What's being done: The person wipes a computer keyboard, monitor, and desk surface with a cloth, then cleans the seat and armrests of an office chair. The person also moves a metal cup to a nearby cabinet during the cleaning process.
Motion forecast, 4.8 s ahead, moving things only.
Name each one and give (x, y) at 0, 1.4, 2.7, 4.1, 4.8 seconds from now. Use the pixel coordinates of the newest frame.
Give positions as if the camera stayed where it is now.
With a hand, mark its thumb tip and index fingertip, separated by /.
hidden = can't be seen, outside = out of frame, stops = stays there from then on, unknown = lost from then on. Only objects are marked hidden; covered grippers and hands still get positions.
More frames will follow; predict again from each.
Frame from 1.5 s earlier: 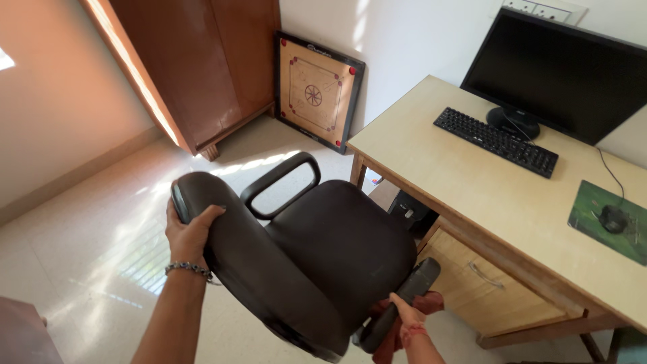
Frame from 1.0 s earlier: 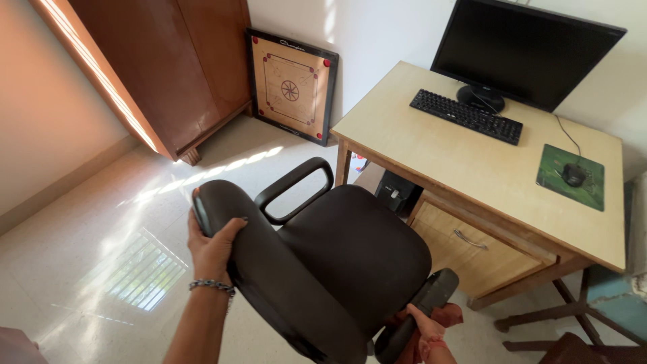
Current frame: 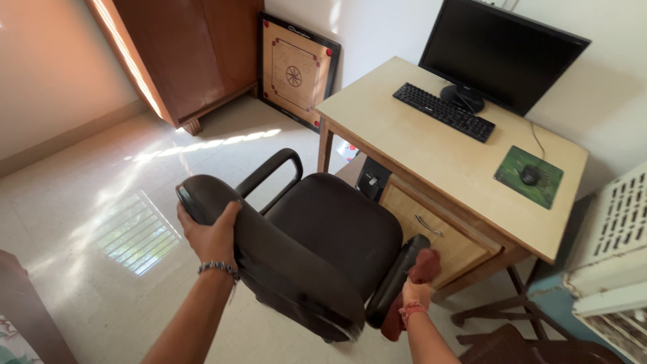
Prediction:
black office chair: (303, 253) (295, 257) (287, 246) (259, 230) (220, 185)
reddish-brown cloth: (414, 285) (373, 275) (269, 217) (231, 221) (180, 210)
left hand: (236, 205)/(178, 201) (229, 196)/(208, 183) (212, 169)/(229, 181) (191, 165)/(223, 164) (173, 205)/(223, 177)
right hand: (408, 271)/(421, 280) (363, 283)/(368, 268) (248, 230)/(284, 235) (184, 183)/(208, 182) (168, 191)/(209, 170)

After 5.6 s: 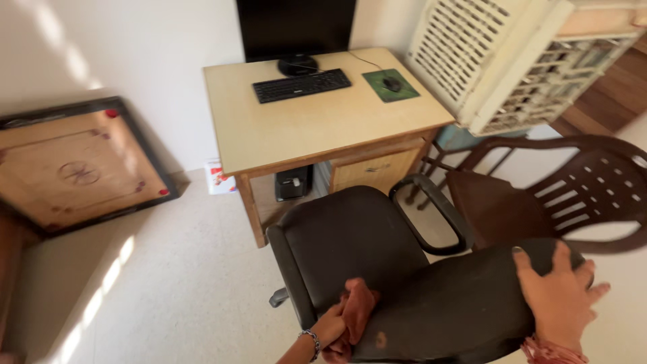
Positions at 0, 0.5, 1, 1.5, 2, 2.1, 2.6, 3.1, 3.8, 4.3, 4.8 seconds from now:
black office chair: (399, 268) (389, 285) (392, 267) (402, 264) (394, 267) (391, 268) (379, 274) (389, 277) (405, 267) (396, 262) (396, 262)
reddish-brown cloth: (352, 313) (461, 304) (388, 291) (443, 258) (405, 274) (440, 264) (336, 314) (418, 272) (320, 325) (468, 208) (420, 212)
left hand: (351, 319)/(356, 303) (451, 314)/(453, 294) (401, 293)/(402, 280) (452, 265)/(445, 275) (414, 276)/(403, 279) (437, 268)/(422, 272) (354, 305)/(349, 311) (426, 272)/(420, 287) (364, 282)/(342, 292) (459, 170)/(466, 179) (388, 203)/(379, 196)
right hand: (515, 253)/(562, 245) (523, 260)/(559, 254) (506, 246)/(544, 242) (508, 250)/(542, 240) (504, 246)/(535, 239) (502, 246)/(534, 239) (503, 248)/(530, 243) (487, 242)/(510, 239) (488, 238)/(485, 225) (466, 214)/(462, 153) (409, 203)/(388, 187)

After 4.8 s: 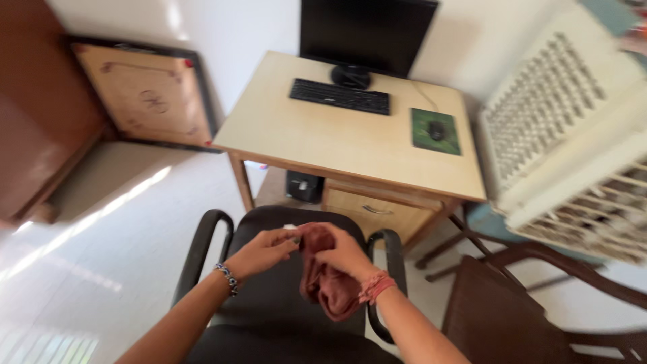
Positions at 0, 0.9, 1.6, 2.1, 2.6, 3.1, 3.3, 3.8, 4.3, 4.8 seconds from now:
black office chair: (288, 308) (269, 318) (272, 308) (255, 360) stops
reddish-brown cloth: (329, 273) (393, 262) (393, 270) (373, 229) (319, 225) (305, 233) (297, 239) (280, 261) (279, 210) (240, 271)
left hand: (295, 245)/(301, 233) (243, 313)/(218, 313) (239, 302)/(217, 302) (241, 328)/(206, 311) (269, 343)/(238, 335) (310, 312)/(278, 311) (314, 310)/(275, 312) (317, 312)/(274, 313) (305, 285)/(255, 302) (307, 282)/(256, 303)
right hand: (318, 256)/(311, 229) (383, 302)/(377, 281) (389, 294)/(379, 283) (350, 216)/(349, 212) (310, 205)/(312, 209) (299, 256)/(289, 241) (302, 271)/(283, 256) (293, 282)/(281, 279) (274, 221)/(268, 213) (258, 284)/(244, 283)

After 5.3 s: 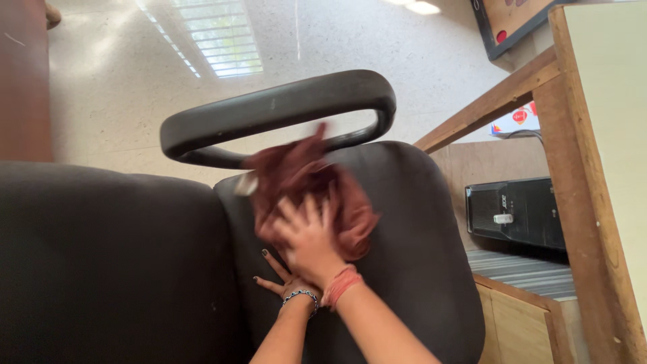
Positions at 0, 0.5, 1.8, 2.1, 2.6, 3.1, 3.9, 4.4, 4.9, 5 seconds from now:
black office chair: (243, 258) (243, 258) (231, 235) (226, 232) (234, 225) (232, 232) (232, 233) (232, 234) (217, 240) (217, 240)
reddish-brown cloth: (308, 192) (414, 216) (338, 101) (279, 113) (340, 101) (386, 124) (389, 139) (276, 130) (416, 297) (425, 330)
left hand: (338, 286)/(306, 219) (339, 313)/(298, 237) (196, 101)/(213, 108) (186, 91)/(209, 105) (206, 102)/(215, 123) (201, 101)/(210, 118) (199, 105)/(207, 119) (203, 110)/(203, 115) (278, 248)/(256, 221) (299, 280)/(284, 251)
right hand: (285, 245)/(277, 221) (397, 259)/(403, 231) (336, 45)/(362, 70) (185, 126)/(204, 92) (339, 93)/(355, 84) (429, 101)/(411, 111) (426, 98)/(410, 99) (266, 175)/(266, 157) (430, 271)/(425, 256) (444, 311)/(436, 287)

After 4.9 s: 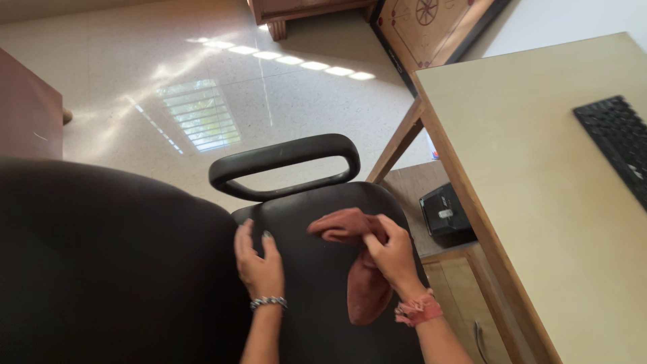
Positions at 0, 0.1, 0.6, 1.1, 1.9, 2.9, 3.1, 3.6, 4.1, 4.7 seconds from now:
black office chair: (222, 263) (222, 263) (222, 263) (222, 263) (222, 263) (238, 270) (242, 269) (240, 277) (234, 289) (225, 298)
reddish-brown cloth: (362, 253) (370, 273) (388, 361) outside outside outside outside outside outside outside
left hand: (266, 236)/(250, 222) (283, 256)/(271, 239) (291, 333)/(282, 313) outside/(276, 349) outside outside outside outside outside outside
right hand: (367, 232)/(364, 225) (379, 257)/(374, 244) (401, 350)/(403, 343) outside/(417, 352) outside outside outside outside outside outside

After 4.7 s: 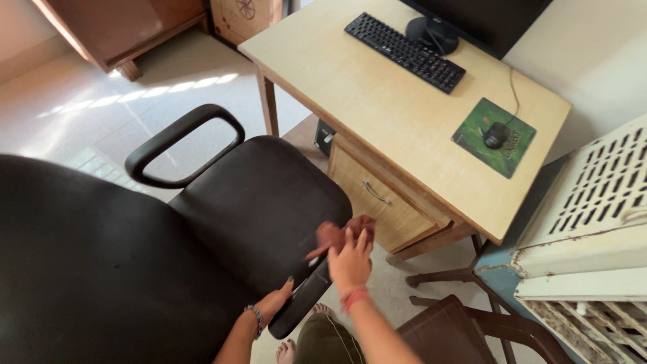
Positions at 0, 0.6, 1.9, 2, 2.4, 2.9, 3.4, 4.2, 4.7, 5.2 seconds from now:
black office chair: (187, 243) (161, 243) (209, 243) (210, 239) (215, 233) (206, 229) (201, 226) (209, 230) stops
reddish-brown cloth: (342, 236) (330, 244) (94, 192) (103, 203) (91, 224) (14, 154) (129, 242) (198, 248) (118, 224) (222, 265)
left hand: (291, 281)/(299, 302) (271, 243)/(258, 239) (41, 211)/outside (35, 205)/outside (9, 208)/outside outside outside (11, 207)/outside (19, 205)/outside (60, 219)/outside
right hand: (332, 250)/(350, 230) (327, 260)/(329, 240) (79, 209)/(82, 197) (104, 228)/(104, 216) (97, 265)/(75, 234) outside (132, 271)/(123, 247) (202, 263)/(202, 266) (129, 251)/(123, 247) (212, 266)/(216, 277)

